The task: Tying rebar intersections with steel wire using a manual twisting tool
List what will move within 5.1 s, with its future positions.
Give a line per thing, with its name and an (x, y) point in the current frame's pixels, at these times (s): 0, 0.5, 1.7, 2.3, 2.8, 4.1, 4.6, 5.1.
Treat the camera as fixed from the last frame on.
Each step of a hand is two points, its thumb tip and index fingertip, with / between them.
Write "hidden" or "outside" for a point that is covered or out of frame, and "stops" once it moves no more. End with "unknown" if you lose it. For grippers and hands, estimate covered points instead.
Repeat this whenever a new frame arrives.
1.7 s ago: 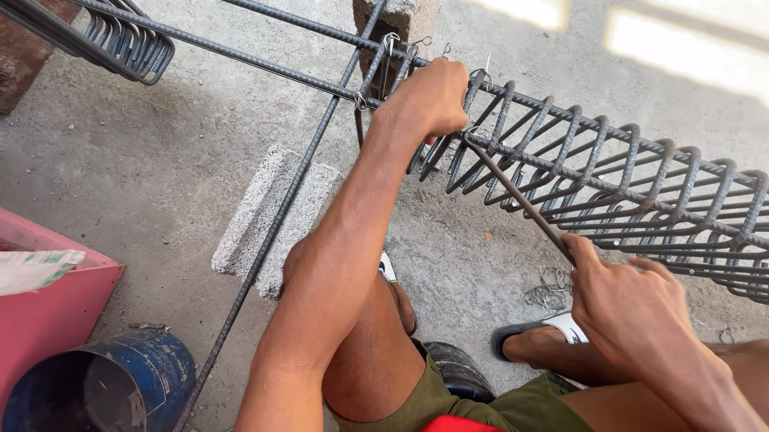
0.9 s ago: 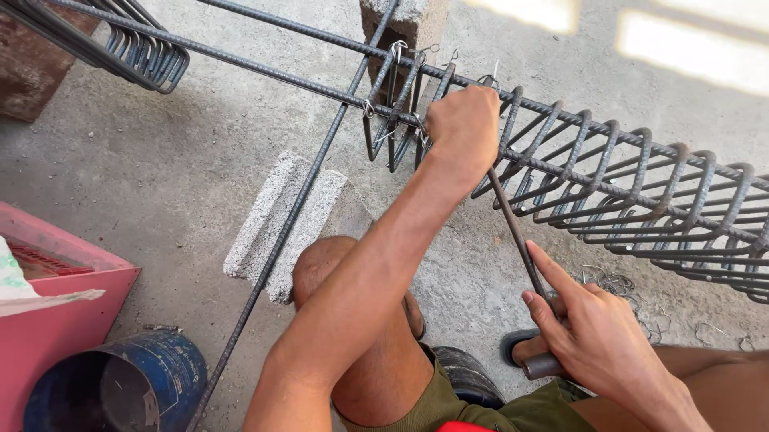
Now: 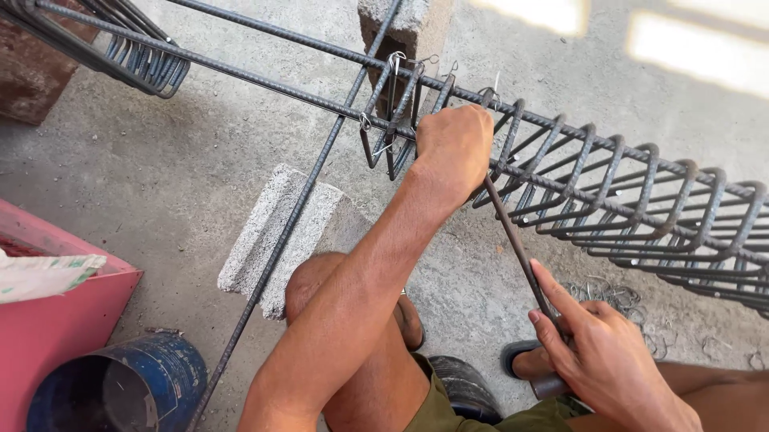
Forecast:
T-handled steel hook twisting tool: (520, 254) (516, 254) (498, 268) (504, 264) (508, 263) (501, 264) (519, 270) (509, 266)
left hand: (473, 155)/(464, 138) (468, 157)/(457, 145) (463, 142)/(466, 138) (464, 144)/(466, 138) (467, 149)/(460, 142) (454, 145)/(454, 145) (455, 140)/(455, 142) (470, 135)/(462, 138)
right hand: (538, 328)/(535, 266) (536, 323)/(533, 266) (497, 327)/(500, 271) (514, 321)/(503, 273) (515, 320)/(517, 267) (507, 320)/(517, 271) (533, 340)/(534, 280) (517, 335)/(514, 281)

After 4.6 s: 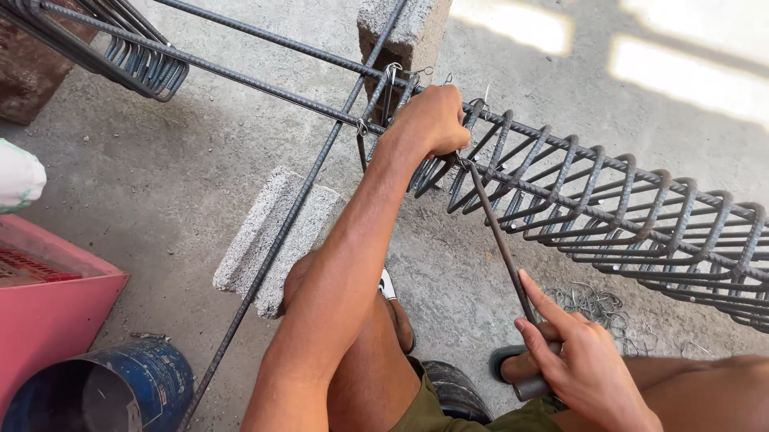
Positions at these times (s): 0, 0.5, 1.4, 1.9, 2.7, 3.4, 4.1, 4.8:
T-handled steel hook twisting tool: (509, 266) (500, 263) (516, 246) (516, 245) (511, 180) (501, 183) (503, 184) (485, 172)
left hand: (449, 141)/(448, 143) (463, 137)/(456, 140) (448, 132)/(446, 136) (462, 169)/(454, 142) (458, 138)/(443, 133) (470, 119)/(469, 102) (493, 121)/(474, 97) (475, 96)/(466, 100)
right hand: (522, 333)/(524, 277) (507, 330)/(505, 278) (511, 305)/(522, 256) (510, 303)/(522, 256) (501, 224)/(513, 188) (492, 228)/(500, 192) (495, 229)/(503, 191) (476, 211)/(484, 177)

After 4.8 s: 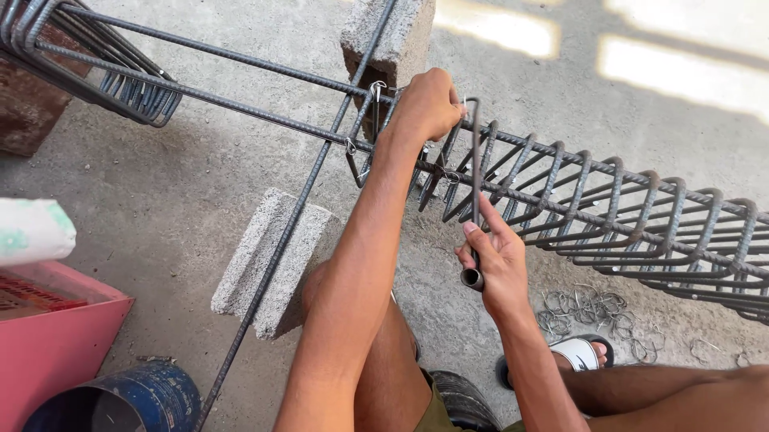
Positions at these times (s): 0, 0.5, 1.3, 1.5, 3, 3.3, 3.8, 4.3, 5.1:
T-handled steel hook twisting tool: (476, 188) (434, 181) (427, 169) (426, 172) (447, 184) (442, 184) (410, 175) (473, 189) (439, 205)
left hand: (464, 111)/(455, 114) (417, 48)/(413, 38) (403, 55)/(401, 45) (405, 56)/(404, 46) (417, 130)/(408, 129) (411, 128)/(406, 137) (411, 111)/(412, 124) (398, 91)/(399, 96) (388, 41)/(385, 36)
right hand: (469, 228)/(476, 193) (417, 237)/(437, 195) (408, 217)/(427, 183) (405, 219)/(425, 182) (430, 226)/(450, 192) (416, 235)/(442, 198) (382, 221)/(412, 192) (435, 232)/(471, 201) (408, 248)/(437, 217)

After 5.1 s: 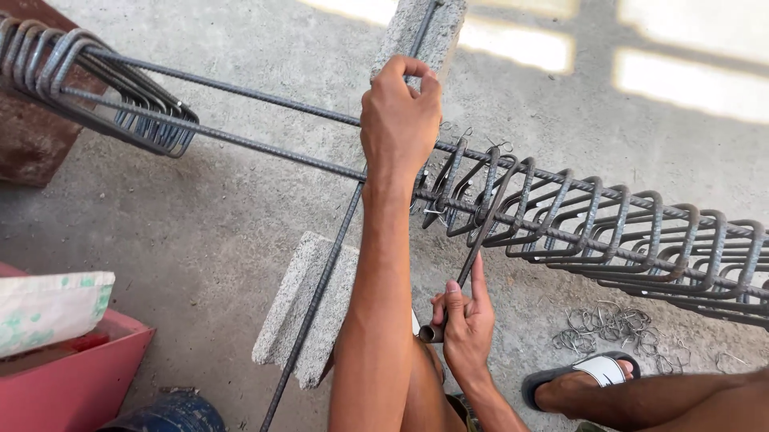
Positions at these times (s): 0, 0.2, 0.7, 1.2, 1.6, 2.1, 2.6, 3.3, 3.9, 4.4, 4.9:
T-handled steel hook twisting tool: (479, 240) (481, 239) (478, 205) (470, 203) (497, 215) (485, 223) (484, 225) (499, 228) (542, 237) (700, 203) (709, 214)
left hand: (432, 82)/(428, 75) (434, 86)/(429, 77) (434, 84)/(431, 79) (437, 88)/(434, 82) (440, 90)/(437, 84) (447, 93)/(442, 95) (447, 93)/(443, 93) (441, 101)/(437, 104) (444, 107)/(439, 112) (538, 332)/(531, 317) (554, 352)/(566, 338)
right hand: (450, 287)/(476, 251) (455, 284)/(480, 250) (466, 245)/(470, 211) (452, 246)/(467, 212) (470, 263)/(495, 226) (456, 267)/(481, 233) (448, 266)/(480, 235) (466, 270)/(496, 236) (524, 287)/(543, 243) (703, 242)/(701, 196) (720, 269)/(718, 220)

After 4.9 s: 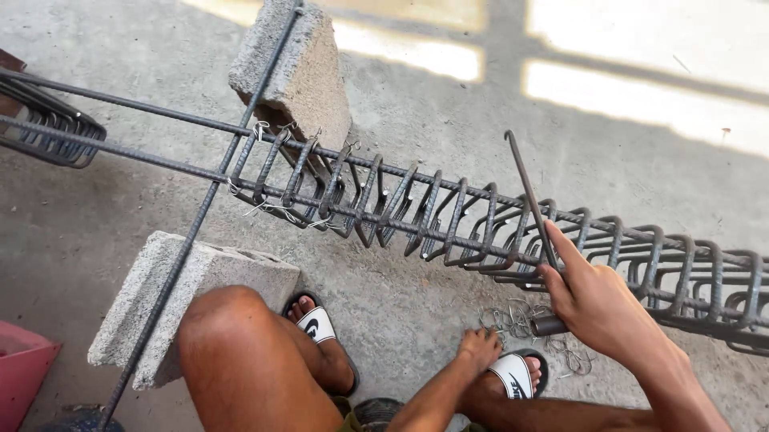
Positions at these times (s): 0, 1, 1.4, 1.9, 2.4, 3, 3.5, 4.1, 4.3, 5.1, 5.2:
T-handled steel hook twisting tool: (538, 218) (534, 216) (558, 225) (551, 235) (549, 243) (535, 233) (534, 232) (531, 240) (531, 228) stops
short piece of steel tie wire: hidden hidden hidden (482, 315) (479, 316) (488, 325) (498, 337) hidden hidden (448, 262) (455, 253)
left hand: (482, 357)/(495, 343) (474, 344)/(485, 341) (470, 327)/(471, 328) (479, 323)/(481, 319) (477, 311)/(474, 322) (487, 319)/(485, 325) (485, 339)/(499, 343) outside (475, 386)/(492, 391) (440, 248)/(454, 251) (448, 238)/(461, 251)
right hand: (545, 271)/(551, 223) (541, 258)/(547, 216) (556, 263)/(563, 220) (557, 275)/(562, 232) (559, 280)/(562, 237) (525, 291)/(543, 235) (525, 288)/(545, 231) (544, 268)/(548, 231) (525, 252)/(510, 228) (461, 272)/(468, 266) (470, 260)/(473, 273)

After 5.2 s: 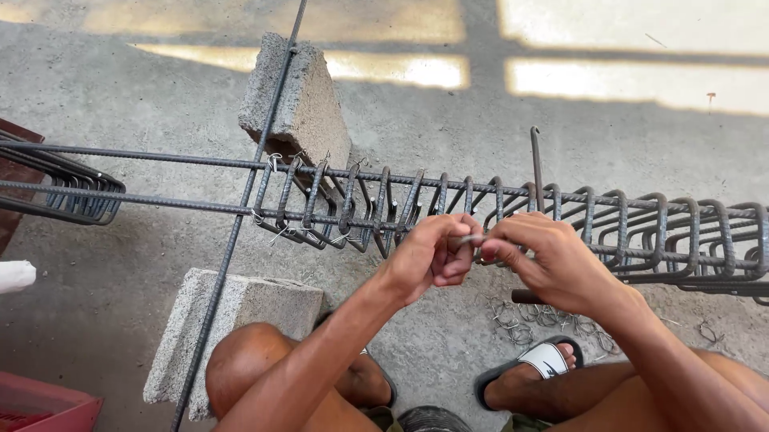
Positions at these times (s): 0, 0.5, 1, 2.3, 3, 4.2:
short piece of steel tie wire: (472, 240) (487, 222) (493, 226) (500, 230) (479, 222) (483, 226)
left hand: (463, 228)/(477, 239) (479, 228)/(492, 270) (480, 234)/(491, 271) (490, 243)/(484, 284) (459, 228)/(455, 278) (466, 225)/(459, 266)
right hand: (488, 244)/(491, 257) (496, 229)/(493, 247) (497, 235)/(500, 258) (485, 253)/(453, 236) (501, 216)/(471, 208) (500, 217)/(484, 222)

